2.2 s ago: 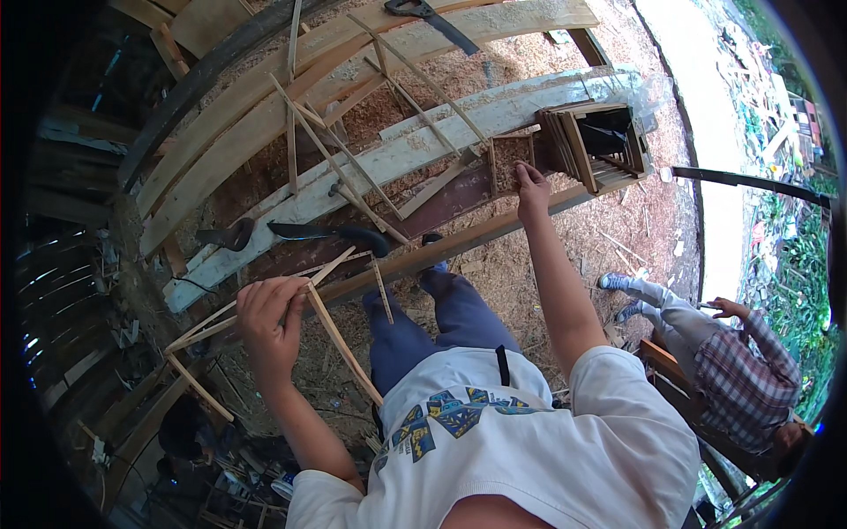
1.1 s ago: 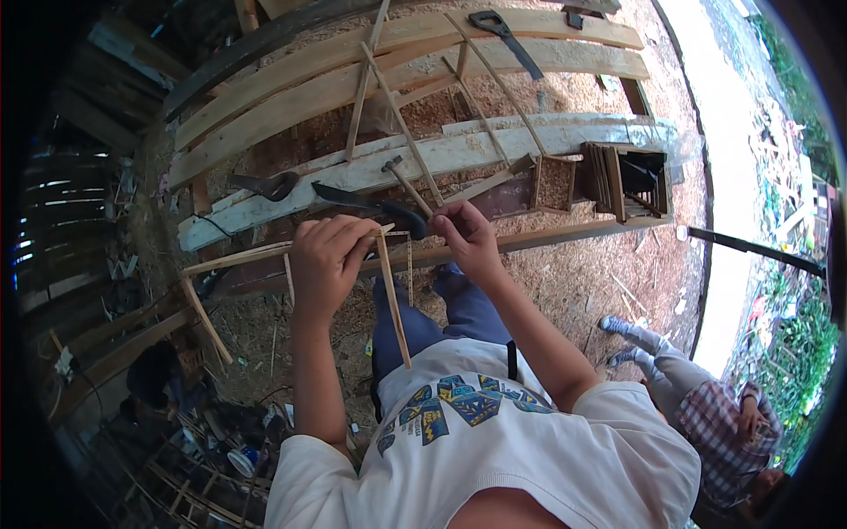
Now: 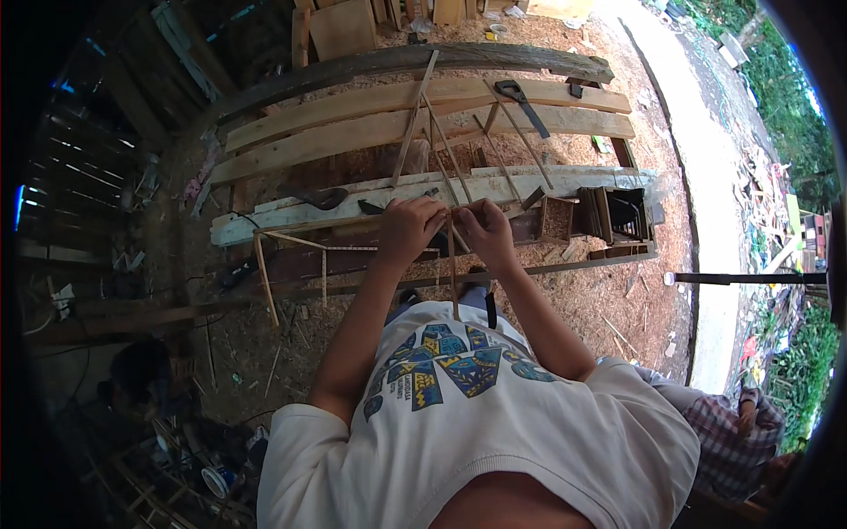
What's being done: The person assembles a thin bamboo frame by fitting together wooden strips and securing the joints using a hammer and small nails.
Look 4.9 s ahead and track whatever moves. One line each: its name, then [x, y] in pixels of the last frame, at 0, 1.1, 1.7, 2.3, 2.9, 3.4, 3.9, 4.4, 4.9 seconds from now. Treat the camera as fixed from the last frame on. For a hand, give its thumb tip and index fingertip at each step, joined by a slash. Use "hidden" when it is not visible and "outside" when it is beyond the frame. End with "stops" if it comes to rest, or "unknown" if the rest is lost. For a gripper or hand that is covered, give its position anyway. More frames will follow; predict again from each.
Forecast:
right hand: [462, 207]/[461, 209] [453, 204]/[453, 198] [454, 204]/[453, 199] [453, 206]/[453, 201] [452, 211]/[450, 204] [454, 215]/[447, 206] [455, 218]/[447, 204] [454, 220]/[447, 205] [469, 227]/[466, 210]

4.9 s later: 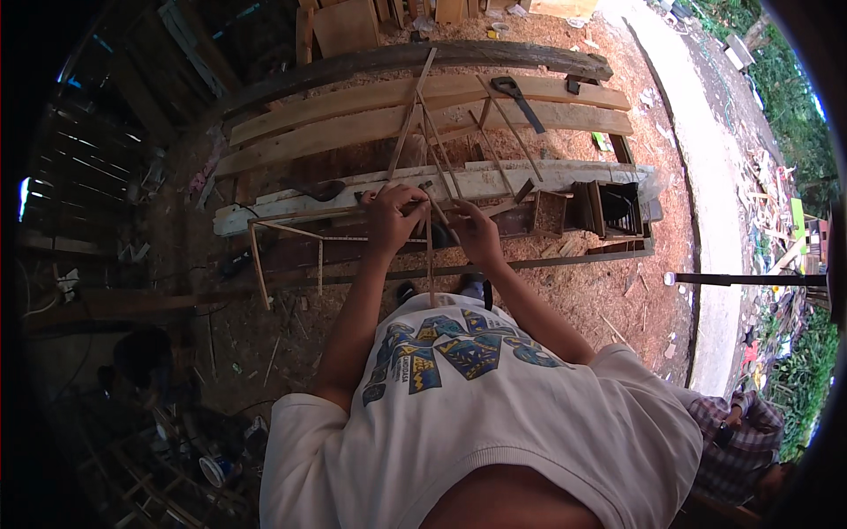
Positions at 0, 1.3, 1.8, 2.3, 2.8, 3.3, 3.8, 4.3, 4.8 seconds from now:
thin bamboo frame: [337, 235] [352, 216] [354, 216] [353, 209] [354, 207] [355, 210] [346, 212] [339, 232] [340, 236]
hammer with wooden handle: [441, 214] [441, 214] [441, 214] [441, 214] [441, 197] [446, 198] [470, 208] [479, 204] [448, 214]
left hand: [427, 202]/[423, 198] [420, 207]/[417, 204] [421, 207]/[418, 204] [419, 207]/[416, 204] [422, 215]/[420, 213] [422, 219]/[421, 216] [425, 208]/[423, 207] [426, 203]/[421, 202] [427, 200]/[422, 198]
right hand: [455, 216]/[453, 200] [426, 207]/[421, 204] [426, 207]/[421, 204] [449, 230]/[448, 224] [456, 243]/[452, 234] [450, 234]/[458, 230] [480, 249]/[476, 259] [500, 246]/[497, 250] [487, 245]/[486, 257]

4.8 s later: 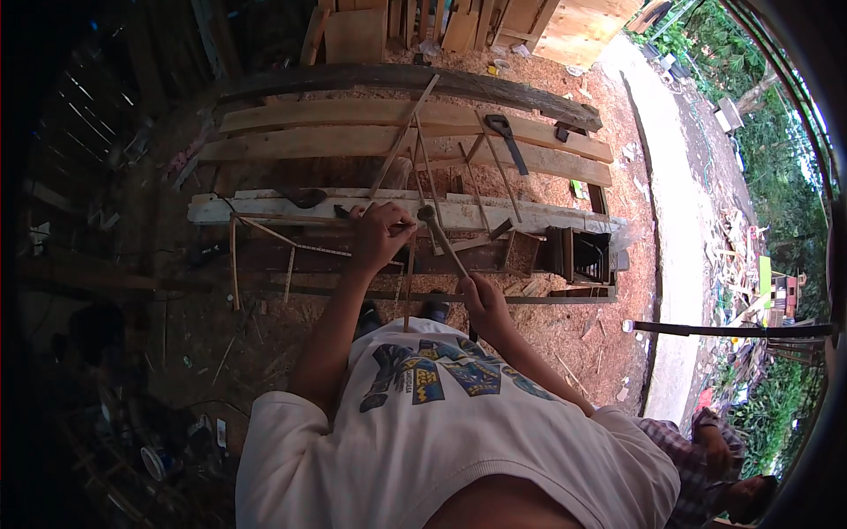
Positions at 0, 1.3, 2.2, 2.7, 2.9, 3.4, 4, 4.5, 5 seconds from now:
hammer with wooden handle: [446, 246] [443, 249] [443, 248] [444, 249] [447, 244] [445, 249] [443, 250] [449, 204] [442, 197]
right hand: [465, 278]/[462, 289] [464, 276]/[462, 290] [463, 277]/[459, 286] [462, 278]/[462, 289] [465, 276]/[462, 287] [466, 272]/[464, 288] [466, 272]/[465, 287] [421, 244]/[427, 236] [406, 239]/[411, 230]

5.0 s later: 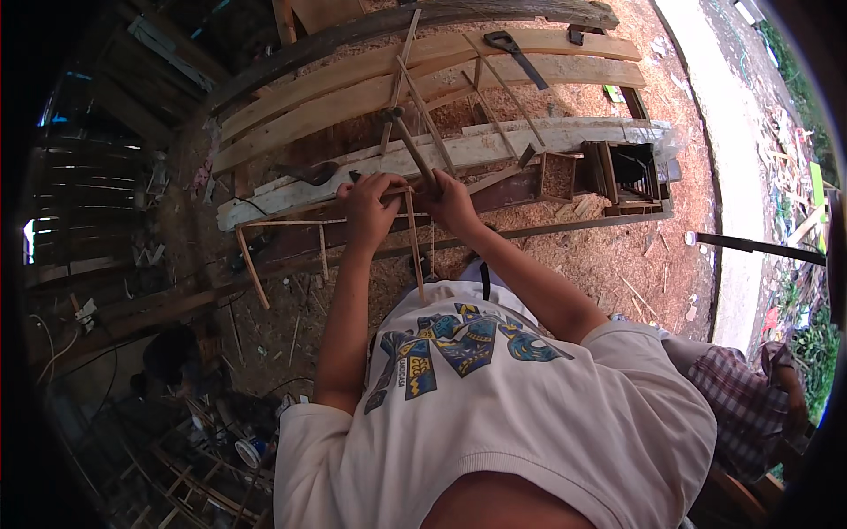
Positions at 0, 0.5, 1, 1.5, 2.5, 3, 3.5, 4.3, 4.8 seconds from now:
hammer with wooden handle: [416, 153] [412, 152] [448, 200] [443, 199] [434, 195] [438, 204] [444, 196] [440, 221] [440, 218]
right hand: [414, 195]/[418, 184] [416, 193]/[422, 183] [479, 223]/[488, 242] [474, 223]/[487, 241] [469, 223]/[482, 244] [470, 228]/[485, 246] [475, 229]/[484, 244] [474, 239]/[490, 240] [473, 239]/[491, 241]

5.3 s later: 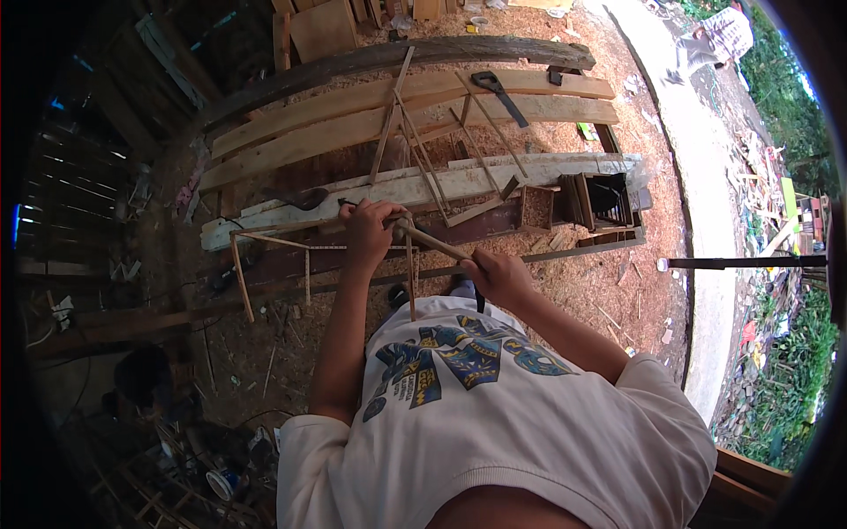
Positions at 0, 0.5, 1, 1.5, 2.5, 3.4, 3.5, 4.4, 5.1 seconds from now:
hammer with wooden handle: [434, 243] [433, 259] [437, 242] [443, 238] [417, 171] [387, 181] [382, 185] [406, 180] [446, 216]
right hand: [465, 263]/[481, 266] [463, 269]/[479, 269] [466, 263]/[480, 264] [469, 259]/[484, 261] [420, 212]/[419, 206] [408, 216]/[406, 207] [407, 219]/[404, 207] [425, 215]/[427, 212] [478, 237]/[486, 255]

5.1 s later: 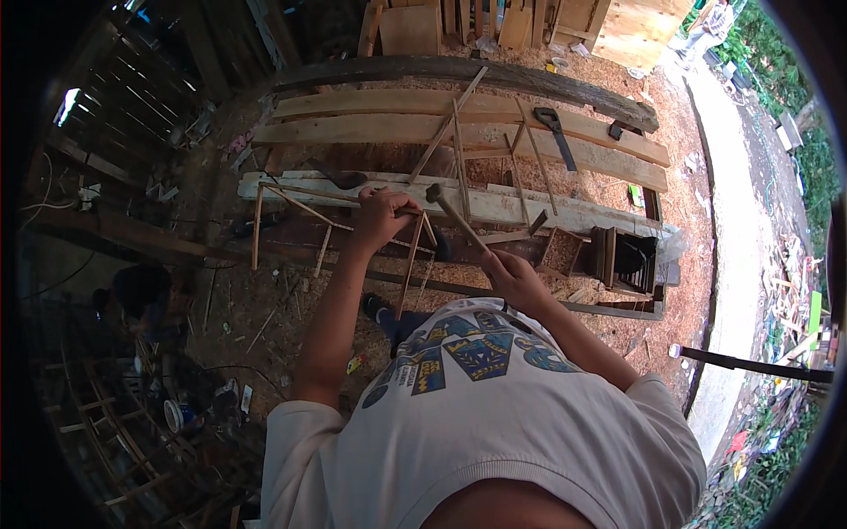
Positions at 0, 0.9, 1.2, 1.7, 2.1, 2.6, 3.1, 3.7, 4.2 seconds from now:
hammer with wooden handle: [459, 222] [451, 219] [443, 170] [427, 171] [423, 173] [417, 174] [417, 176] [434, 169] [471, 206]
right hand: [484, 250]/[488, 272] [469, 249]/[474, 259] [440, 206]/[444, 212] [425, 209]/[436, 213] [424, 209]/[432, 211] [422, 212]/[432, 212] [422, 212]/[436, 217] [443, 190]/[440, 205] [489, 233]/[490, 262]

